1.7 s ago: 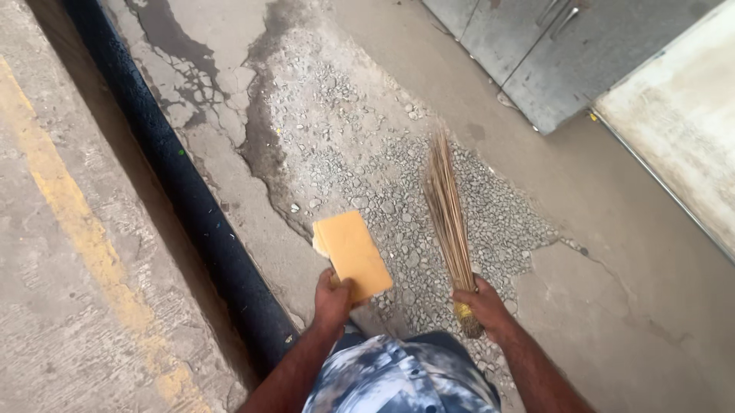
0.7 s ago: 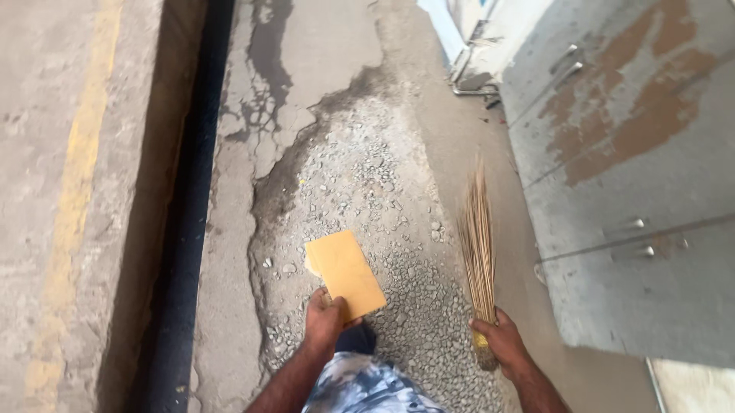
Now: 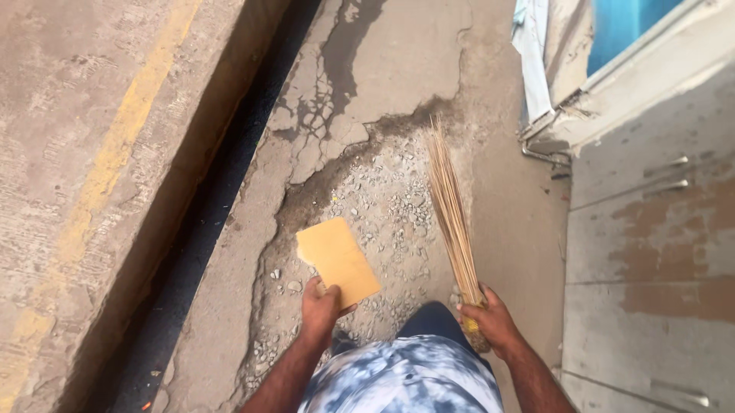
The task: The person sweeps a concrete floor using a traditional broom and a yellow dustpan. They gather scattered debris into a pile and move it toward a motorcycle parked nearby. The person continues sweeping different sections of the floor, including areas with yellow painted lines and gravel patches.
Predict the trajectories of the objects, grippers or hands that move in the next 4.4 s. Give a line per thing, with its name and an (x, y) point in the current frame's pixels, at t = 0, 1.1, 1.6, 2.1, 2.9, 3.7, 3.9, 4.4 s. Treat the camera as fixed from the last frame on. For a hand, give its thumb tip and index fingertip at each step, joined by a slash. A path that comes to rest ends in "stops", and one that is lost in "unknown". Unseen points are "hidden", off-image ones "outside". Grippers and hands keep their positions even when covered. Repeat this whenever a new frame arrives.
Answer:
straw hand broom: (456, 235) (387, 58) (314, 203) (286, 240) (278, 365) outside (189, 340) outside
flat yellow dustpan sheet: (338, 263) (359, 189) (352, 229) (365, 311) (368, 373) (333, 386) (314, 383) outside
left hand: (336, 287)/(334, 275) (371, 195)/(363, 200) (369, 230)/(363, 234) (382, 312)/(376, 319) (386, 370)/(382, 374) (345, 378)/(347, 383) (328, 375)/(330, 379) outside
right hand: (459, 307)/(467, 284) (406, 82)/(407, 74) (363, 197)/(349, 191) (327, 243)/(314, 231) (327, 327)/(298, 324) (229, 411)/(190, 411) (248, 332)/(232, 321) outside

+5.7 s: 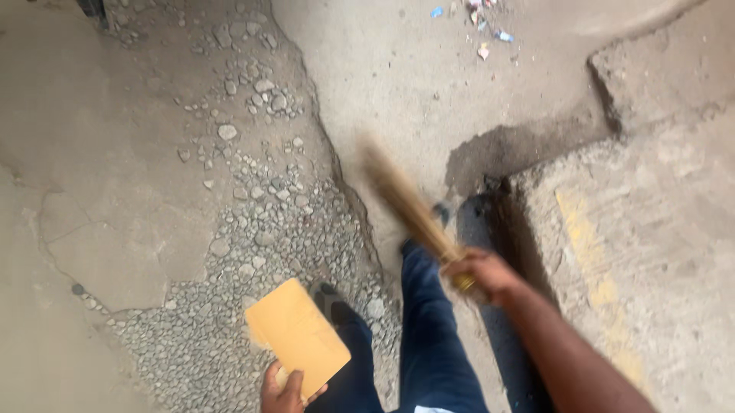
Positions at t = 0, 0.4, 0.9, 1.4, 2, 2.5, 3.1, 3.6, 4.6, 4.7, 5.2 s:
straw hand broom: (416, 215) (494, 121) (426, 114) (416, 101) (378, 44) outside (498, 29) (526, 60) (590, 44) (595, 58) (626, 4)
flat yellow dustpan sheet: (297, 337) (374, 268) (382, 241) (393, 199) (332, 163) (318, 148) (331, 127) (350, 128) (426, 4) (429, 3) outside
pile of colourful litter scraps: (480, 21) (480, 21) (480, 21) (480, 21) (480, 21) (480, 21) outside outside stops
left hand: (300, 367)/(291, 354) (380, 293)/(374, 284) (393, 267)/(380, 263) (407, 224)/(392, 218) (337, 184)/(328, 182) (321, 168)/(314, 167) (330, 147)/(325, 145) (347, 150)/(342, 145) (418, 26)/(412, 25) (421, 24)/(412, 22) (467, 12)/(453, 12)
right hand: (448, 268)/(447, 253) (514, 154)/(512, 157) (466, 132)/(455, 138) (457, 128)/(455, 129) (413, 74)/(411, 76) (459, 28)/(456, 40) (514, 72)/(514, 84) (566, 88)/(555, 106) (568, 70)/(560, 80) (565, 75)/(558, 87) (604, 28)/(600, 39)

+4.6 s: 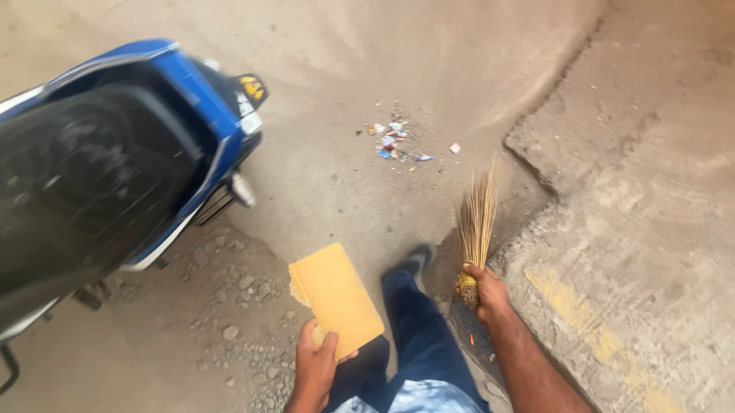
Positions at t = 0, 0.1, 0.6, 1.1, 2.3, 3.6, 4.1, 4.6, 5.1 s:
straw hand broom: (475, 235) (487, 231) (493, 180) (455, 155) (311, 89) (613, 3) outside outside outside
flat yellow dustpan sheet: (335, 301) (338, 289) (368, 246) (360, 213) (305, 122) outside outside outside outside
left hand: (334, 333)/(331, 318) (336, 321)/(331, 307) (370, 269)/(361, 260) (363, 232)/(356, 227) (297, 140)/(298, 138) (516, 3)/(500, 5) outside outside outside
right hand: (466, 267)/(466, 265) (469, 256)/(469, 258) (481, 214)/(484, 213) (457, 187)/(457, 194) (332, 113)/(332, 122) (628, 54)/(616, 59) outside outside outside

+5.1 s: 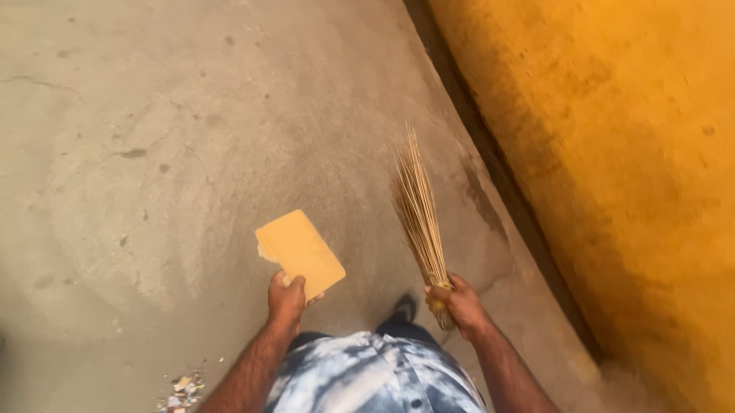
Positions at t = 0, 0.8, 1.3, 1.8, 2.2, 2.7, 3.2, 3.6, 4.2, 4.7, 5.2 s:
straw hand broom: (424, 229) (450, 120) (447, 55) (432, 63) (344, 156) (355, 99) (351, 114) (330, 219) (331, 140) (303, 217) (304, 289)
flat yellow dustpan sheet: (300, 255) (365, 178) (386, 100) (392, 150) (367, 163) (368, 184) (348, 195) (356, 218) (395, 236) (387, 272) (406, 293)
left hand: (302, 278)/(301, 271) (373, 196)/(367, 193) (397, 113)/(388, 113) (401, 155)/(396, 160) (380, 165)/(375, 170) (380, 185)/(376, 190) (364, 193)/(360, 199) (375, 210)/(369, 216) (410, 226)/(405, 232) (401, 260)/(397, 266) (416, 278)/(415, 285)
right hand: (430, 292)/(432, 282) (469, 163)/(471, 166) (469, 83)/(470, 93) (435, 81)/(439, 82) (396, 159)/(396, 156) (365, 122)/(368, 124) (384, 129)/(387, 129) (352, 200)/(352, 200) (357, 152)/(358, 151) (350, 212)/(341, 207) (339, 274)/(334, 273)

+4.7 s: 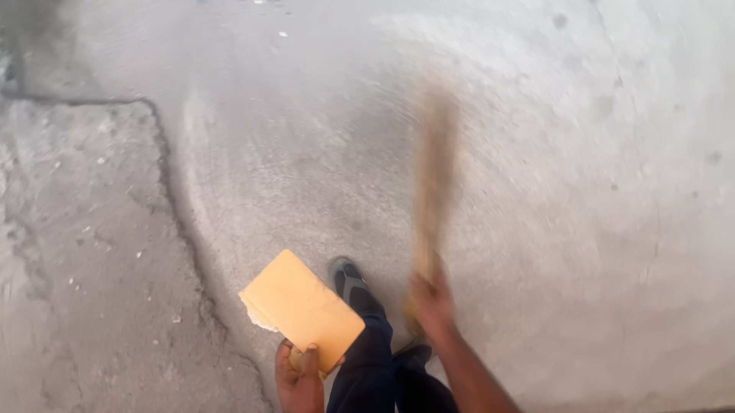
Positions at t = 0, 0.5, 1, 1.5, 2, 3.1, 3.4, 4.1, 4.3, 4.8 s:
straw hand broom: (431, 201) (320, 173) (296, 218) (269, 204) (212, 47) (371, 44) (206, 24) outside outside outside
flat yellow dustpan sheet: (301, 311) (260, 330) (238, 338) (295, 318) (335, 336) (198, 219) (151, 222) (146, 200) (141, 181) (139, 159)
pile of colourful litter scraps: outside outside outside outside outside outside outside outside outside (207, 21)
left hand: (311, 344)/(306, 330) (275, 359)/(267, 347) (270, 353)/(256, 348) (326, 323)/(313, 331) (367, 338)/(355, 345) (222, 241)/(215, 239) (171, 243)/(162, 242) (159, 223)/(153, 220) (157, 205)/(146, 200) (157, 178)/(151, 176)
right hand: (414, 278)/(425, 262) (323, 237)/(330, 223) (341, 208)/(345, 226) (307, 196)/(326, 214) (251, 27)/(264, 51) (363, 83)/(374, 89) (209, 63)/(223, 69) outside outside outside

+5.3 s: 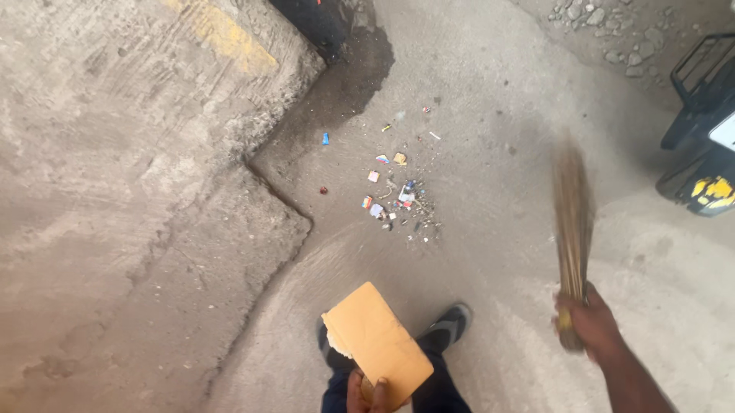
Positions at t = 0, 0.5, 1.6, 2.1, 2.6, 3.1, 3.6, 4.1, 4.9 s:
straw hand broom: (573, 241) (479, 233) (394, 132) (333, 120) (337, 147) (393, 174) (371, 188) (324, 182) (409, 213)
flat yellow dustpan sheet: (377, 344) (377, 325) (310, 293) (303, 300) (335, 300) (405, 301) (416, 314) (429, 333) (423, 360)
pile of colourful litter scraps: (395, 193) (395, 193) (395, 193) (395, 193) (395, 193) (387, 205) (382, 210) (374, 212) (384, 236)
left hand: (381, 381)/(371, 364) (389, 362)/(379, 347) (319, 324)/(314, 316) (315, 326)/(308, 321) (355, 317)/(349, 314) (435, 311)/(424, 308) (449, 323)/(438, 323) (462, 340)/(452, 338) (456, 379)/(442, 371)
right hand: (557, 300)/(567, 285) (509, 304)/(519, 273) (405, 175)/(417, 163) (376, 171)/(382, 137) (414, 177)/(399, 141) (469, 154)/(440, 144) (449, 173)/(433, 164) (393, 174)/(385, 163) (486, 205)/(460, 190)

